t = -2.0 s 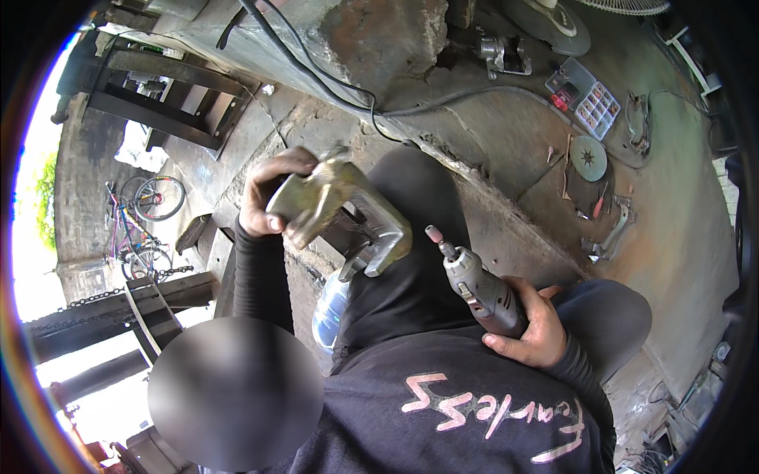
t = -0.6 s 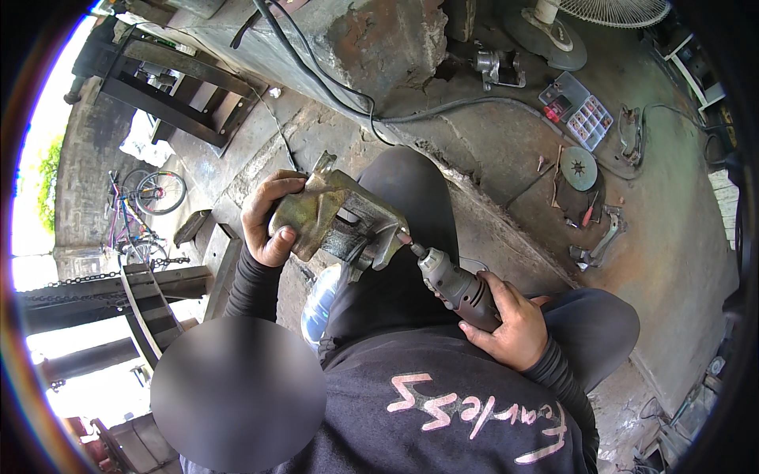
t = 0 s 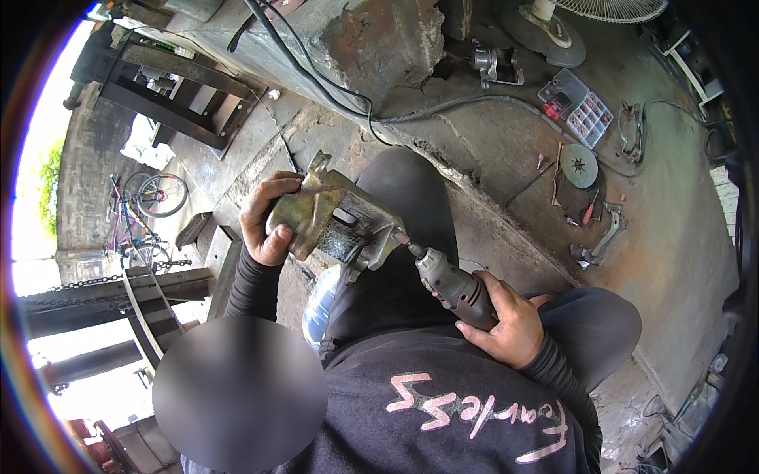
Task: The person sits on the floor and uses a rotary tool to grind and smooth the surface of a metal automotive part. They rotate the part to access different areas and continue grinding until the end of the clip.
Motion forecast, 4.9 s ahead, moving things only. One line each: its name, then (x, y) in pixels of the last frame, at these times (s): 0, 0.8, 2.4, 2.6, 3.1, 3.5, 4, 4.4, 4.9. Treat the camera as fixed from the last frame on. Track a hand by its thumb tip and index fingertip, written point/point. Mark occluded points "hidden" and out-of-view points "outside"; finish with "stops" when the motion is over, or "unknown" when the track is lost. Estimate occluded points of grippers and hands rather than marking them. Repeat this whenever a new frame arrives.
gray rotary tool: (453, 286) (453, 283) (450, 299) stops

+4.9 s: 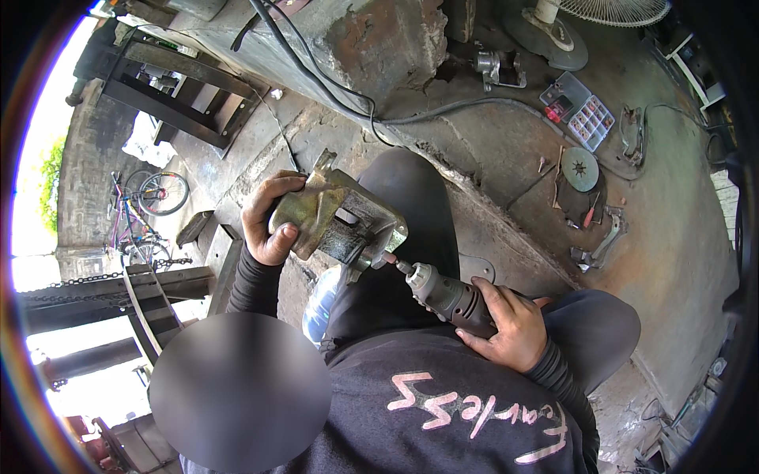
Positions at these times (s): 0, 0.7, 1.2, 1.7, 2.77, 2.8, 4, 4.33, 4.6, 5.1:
gray rotary tool: (449, 297) (445, 306) (451, 292) (455, 286) (457, 292) (457, 292) (456, 277) (460, 276) (457, 278) (454, 282)
right hand: (460, 332)/(474, 274) (460, 337)/(471, 279) (464, 326)/(479, 270) (466, 324)/(483, 267) (466, 331)/(483, 274) (466, 329)/(484, 272) (464, 316)/(484, 261) stops

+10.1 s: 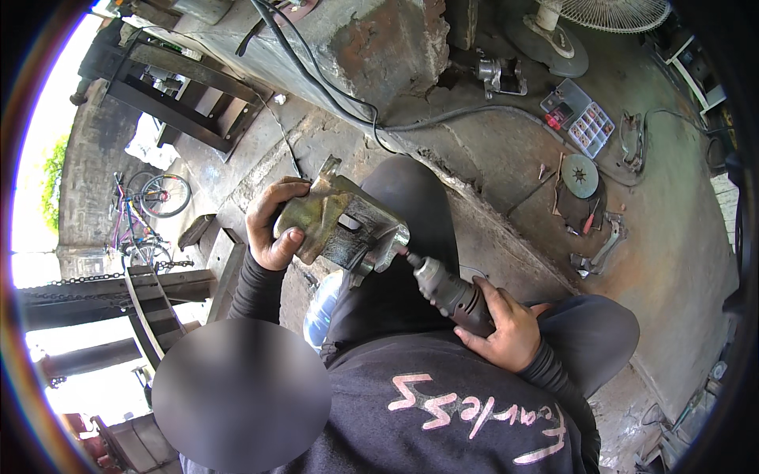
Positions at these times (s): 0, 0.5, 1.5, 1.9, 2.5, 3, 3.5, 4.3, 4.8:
metal brake caliper: (340, 223) (341, 224) (357, 221) stops
gray rotary tool: (452, 294) (451, 297) (468, 289) (468, 281) (475, 280) (467, 284) stops
left hand: (302, 237)/(300, 187) (303, 239)/(301, 187) (327, 185)/(323, 177) (334, 185)/(327, 174) stops
right hand: (458, 330)/(478, 274) (459, 331)/(477, 276) (469, 326)/(495, 270) (468, 317)/(492, 262) (472, 319)/(500, 265) (467, 323)/(492, 267) stops

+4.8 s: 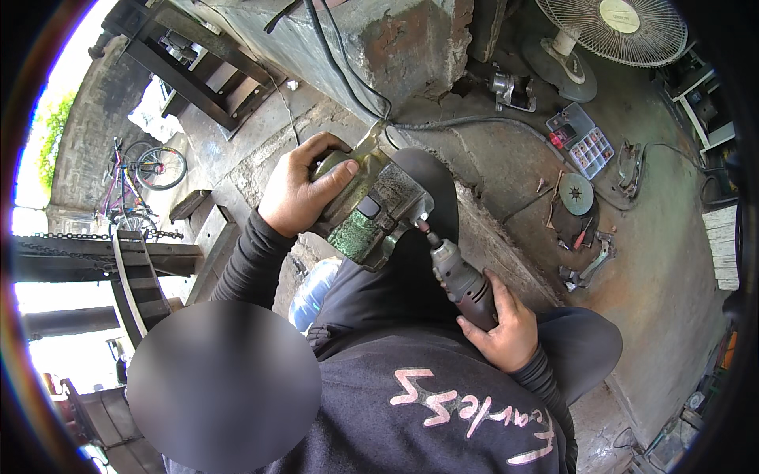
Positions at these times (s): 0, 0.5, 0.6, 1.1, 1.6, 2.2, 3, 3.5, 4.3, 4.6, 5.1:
gray rotary tool: (463, 282) (461, 283) (466, 279) (465, 278) (460, 287) (461, 283) (469, 279) (479, 271) (488, 272) (498, 276) (510, 272)
left hand: (353, 167)/(342, 152) (355, 168)/(343, 152) (355, 169)/(343, 152) (355, 169)/(342, 152) (358, 176)/(345, 155) (354, 170)/(342, 152) (353, 170)/(342, 152) (328, 158)/(341, 160) (314, 188)/(348, 188) (313, 195)/(334, 193) (347, 185)/(320, 160)
right hand: (461, 321)/(488, 267) (461, 320)/(489, 266) (463, 318)/(491, 265) (461, 319)/(489, 265) (463, 324)/(490, 269) (461, 323)/(489, 268) (464, 321)/(494, 267) (467, 315)/(494, 269) (473, 312)/(494, 272) (482, 313)/(502, 275) (492, 312)/(524, 270)

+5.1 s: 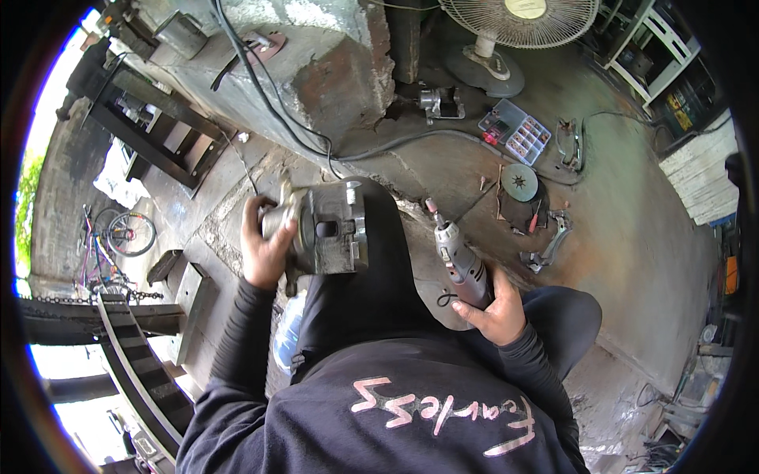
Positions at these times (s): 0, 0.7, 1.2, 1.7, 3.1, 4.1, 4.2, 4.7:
metal brake caliper: (320, 229) (345, 192) stops
gray rotary tool: (461, 264) (438, 251) (438, 253) (448, 249) (433, 257) stops
left hand: (297, 217)/(272, 200) (371, 131)/(340, 121) (379, 134)/(346, 113) (381, 135)/(350, 112) (378, 134)/(348, 116) stops
right hand: (453, 304)/(474, 259) (431, 289)/(456, 243) (431, 288)/(454, 246) (435, 287)/(461, 244) (426, 293)/(450, 249) stops

